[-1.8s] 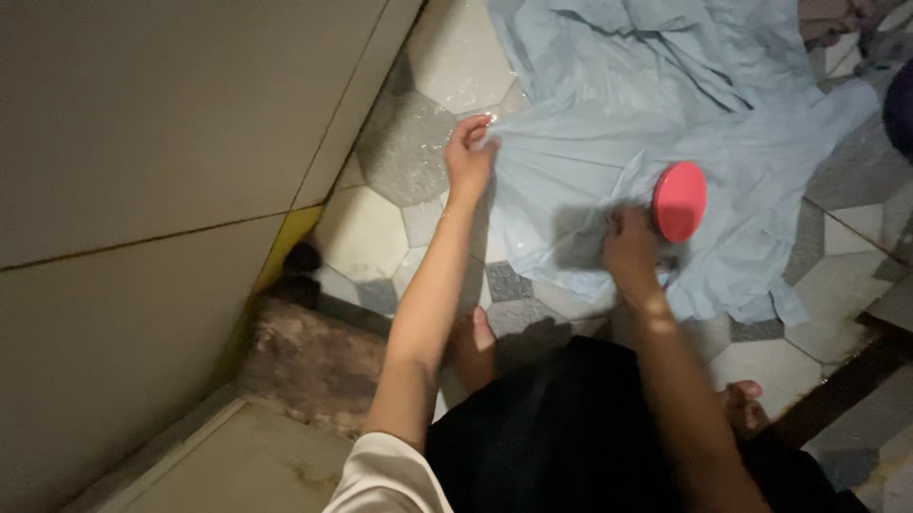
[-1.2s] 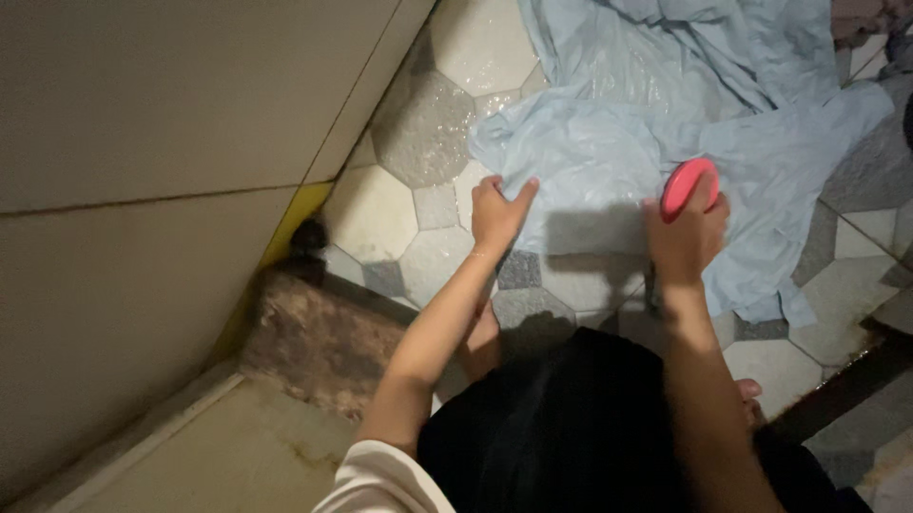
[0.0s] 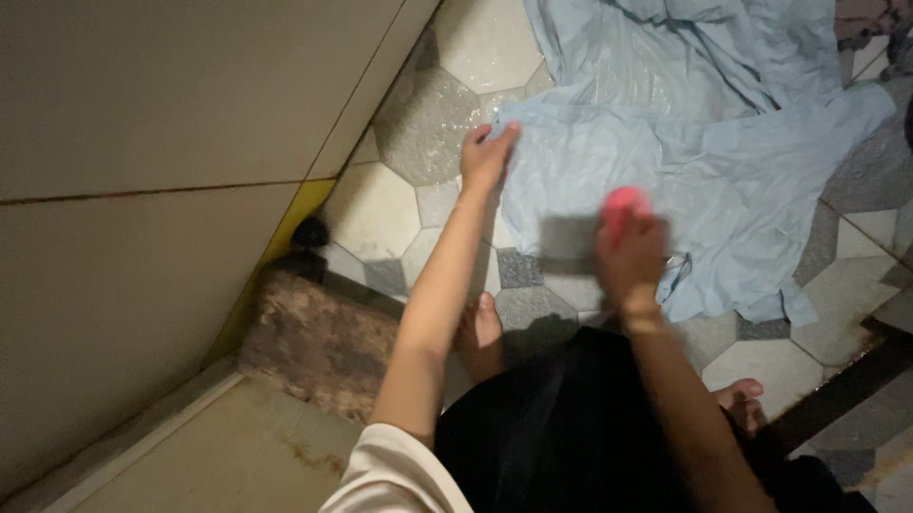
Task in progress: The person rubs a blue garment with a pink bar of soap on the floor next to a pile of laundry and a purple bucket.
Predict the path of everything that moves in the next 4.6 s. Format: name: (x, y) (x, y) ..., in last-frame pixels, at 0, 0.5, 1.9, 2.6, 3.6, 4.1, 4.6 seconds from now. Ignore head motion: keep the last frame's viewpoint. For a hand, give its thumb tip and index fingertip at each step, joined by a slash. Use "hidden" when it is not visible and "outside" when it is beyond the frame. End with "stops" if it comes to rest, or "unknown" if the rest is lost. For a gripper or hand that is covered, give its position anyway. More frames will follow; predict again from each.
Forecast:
pink oval soap bar: (622, 217) (541, 248) (677, 216) (634, 218) (583, 217) (540, 226) (556, 202)
light blue garment: (696, 134) (673, 134) (666, 148) (656, 157) (667, 148) (676, 146) (682, 135)
left hand: (509, 130)/(492, 129) (514, 236)/(494, 218) (496, 238)/(492, 239) (494, 226)/(490, 231) (487, 213)/(474, 208) (507, 210)/(493, 203) (534, 240)/(519, 221)
right hand: (600, 231)/(627, 205) (542, 251)/(553, 228) (644, 213)/(680, 200) (617, 214)/(635, 200) (582, 230)/(596, 206) (571, 207)/(580, 199) (561, 201)/(576, 181)

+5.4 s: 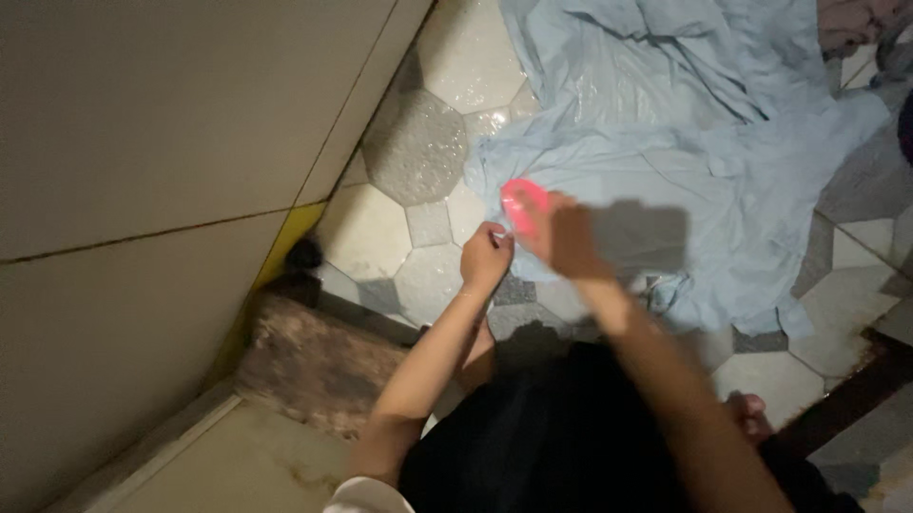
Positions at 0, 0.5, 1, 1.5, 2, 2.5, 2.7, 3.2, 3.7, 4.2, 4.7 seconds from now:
pink oval soap bar: (526, 208) (550, 166) (553, 164) (662, 145) (492, 172) (504, 157) (494, 187) (536, 192) (704, 198) (511, 225) (501, 249)
light blue garment: (678, 143) (673, 136) (687, 130) (683, 127) (674, 128) (665, 125) (674, 127) (676, 120) (663, 123) (656, 125) (655, 141)
left hand: (515, 237)/(504, 236) (521, 247)/(513, 253) (525, 252)/(513, 236) (491, 162)/(462, 161) (444, 165)/(440, 153) (440, 166)/(438, 153) (433, 186)/(430, 175) (485, 217)/(478, 206) (496, 222)/(487, 227) (454, 194)/(455, 191) (487, 206)/(490, 200)
right hand: (535, 215)/(559, 173) (547, 176)/(561, 148) (532, 185)/(550, 141) (625, 142)/(649, 138) (486, 189)/(486, 158) (502, 175)/(519, 142) (487, 208)/(485, 164) (521, 201)/(535, 168) (642, 197)/(671, 167) (503, 241)/(508, 205) (497, 256)/(512, 224)

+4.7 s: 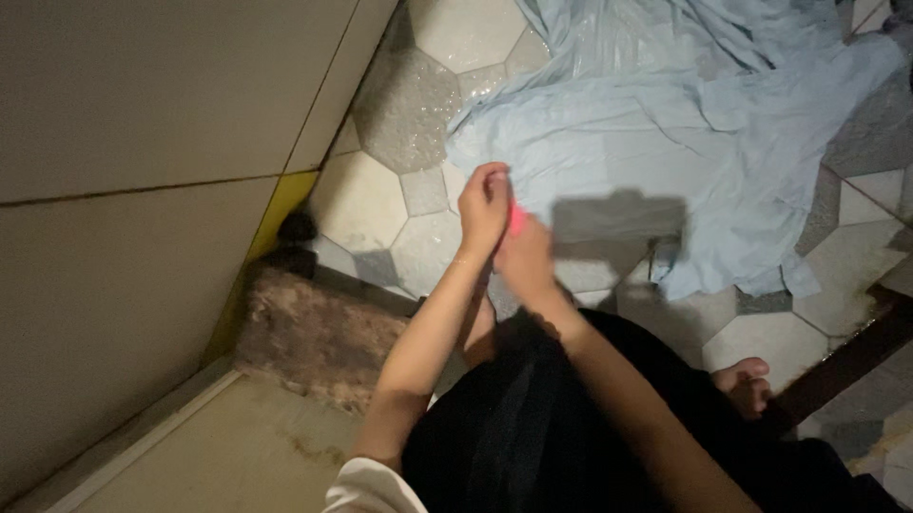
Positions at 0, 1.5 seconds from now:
pink oval soap bar: (515, 221) (652, 182)
left hand: (499, 176)/(502, 170) (571, 209)/(554, 178)
right hand: (511, 229)/(526, 195) (625, 208)/(665, 173)

